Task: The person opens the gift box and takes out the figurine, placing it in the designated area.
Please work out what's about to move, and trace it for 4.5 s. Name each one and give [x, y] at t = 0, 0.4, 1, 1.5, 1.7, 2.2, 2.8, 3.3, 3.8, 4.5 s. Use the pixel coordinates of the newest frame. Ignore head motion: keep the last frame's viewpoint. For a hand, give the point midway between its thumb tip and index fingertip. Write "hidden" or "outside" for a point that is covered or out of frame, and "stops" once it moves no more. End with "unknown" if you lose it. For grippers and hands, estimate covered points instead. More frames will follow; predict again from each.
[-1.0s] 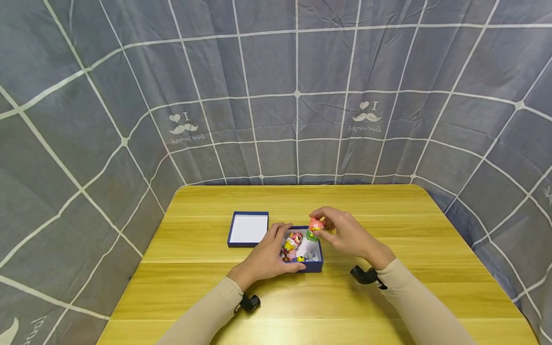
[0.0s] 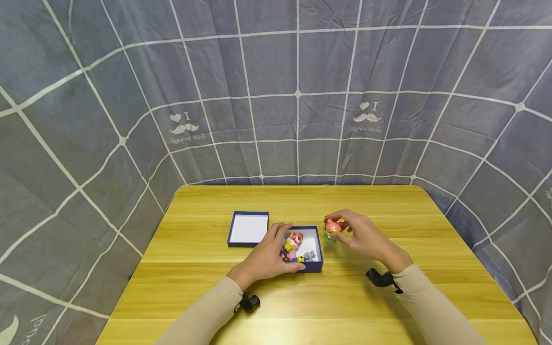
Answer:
pink and green figurine: [331, 230] [339, 229] [345, 226] stops
right hand: [327, 227] [335, 226] [342, 223] [342, 222] [342, 222] [341, 221] [341, 222] [341, 222] [343, 220] [340, 218]

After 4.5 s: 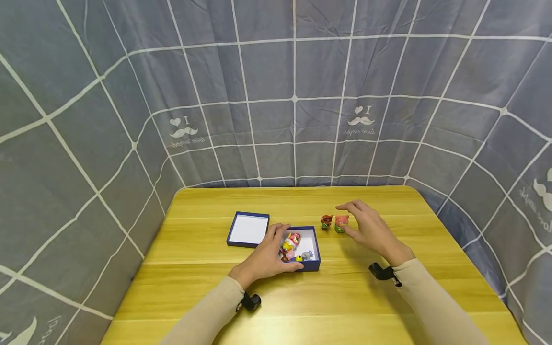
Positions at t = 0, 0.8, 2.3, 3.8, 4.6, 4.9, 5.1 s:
right hand: [337, 217] [312, 228] [294, 241] [290, 247] stops

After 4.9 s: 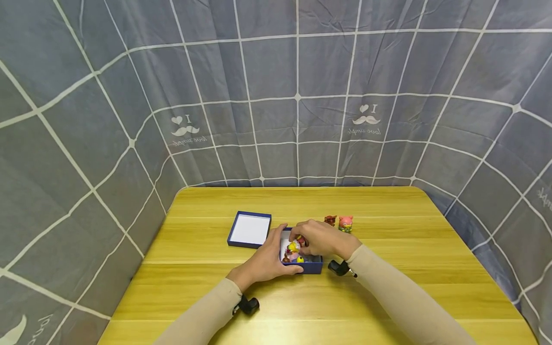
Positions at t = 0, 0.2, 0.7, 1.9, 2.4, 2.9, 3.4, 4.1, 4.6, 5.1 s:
red, white and yellow figurine: [297, 244] [297, 244] [298, 243] [300, 240] [303, 238] [310, 237] [317, 236] [322, 234] [328, 231] [336, 228]
right hand: [292, 248] [292, 248] [292, 246] [295, 242] [298, 241] [305, 240] [311, 239] [316, 238] [322, 233] [330, 229]

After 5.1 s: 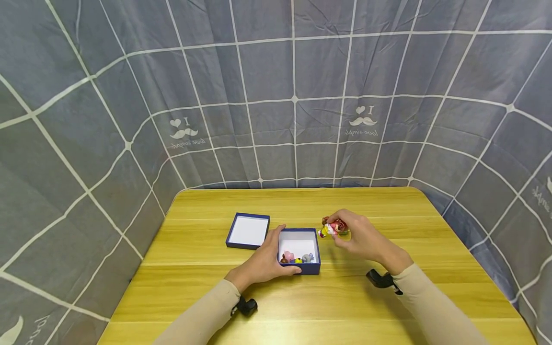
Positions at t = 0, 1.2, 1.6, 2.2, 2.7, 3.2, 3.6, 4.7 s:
red, white and yellow figurine: [333, 228] [352, 226] [362, 226] [368, 226] [369, 227] [366, 229] stops
right hand: [327, 230] [347, 227] [355, 227] [362, 227] [363, 228] [362, 230] [362, 230] [360, 223]

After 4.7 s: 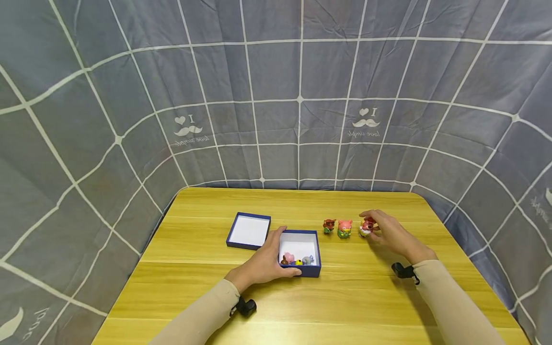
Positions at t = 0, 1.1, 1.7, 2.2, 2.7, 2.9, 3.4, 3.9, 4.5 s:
yellow and blue figurine: [298, 263] [298, 263] [298, 263] [298, 263] [298, 263] [298, 263] [298, 263] [298, 263] [292, 253]
right hand: [362, 225] [358, 218] [350, 217] [337, 220] [323, 226] [317, 229] [305, 235] [296, 246] [292, 249]

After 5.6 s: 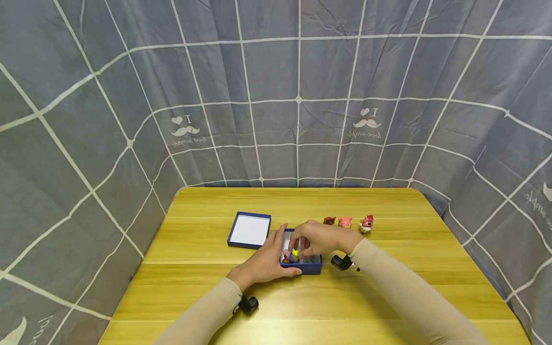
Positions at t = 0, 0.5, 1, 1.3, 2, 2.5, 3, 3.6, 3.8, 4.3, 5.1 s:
yellow and blue figurine: [295, 255] [295, 255] [295, 254] [296, 255] [296, 254] [300, 251] [305, 244] [313, 234] [314, 233] [318, 233] [327, 236]
right hand: [291, 256] [292, 256] [292, 256] [292, 255] [295, 254] [298, 249] [303, 244] [311, 232] [313, 232] [316, 232] [326, 234]

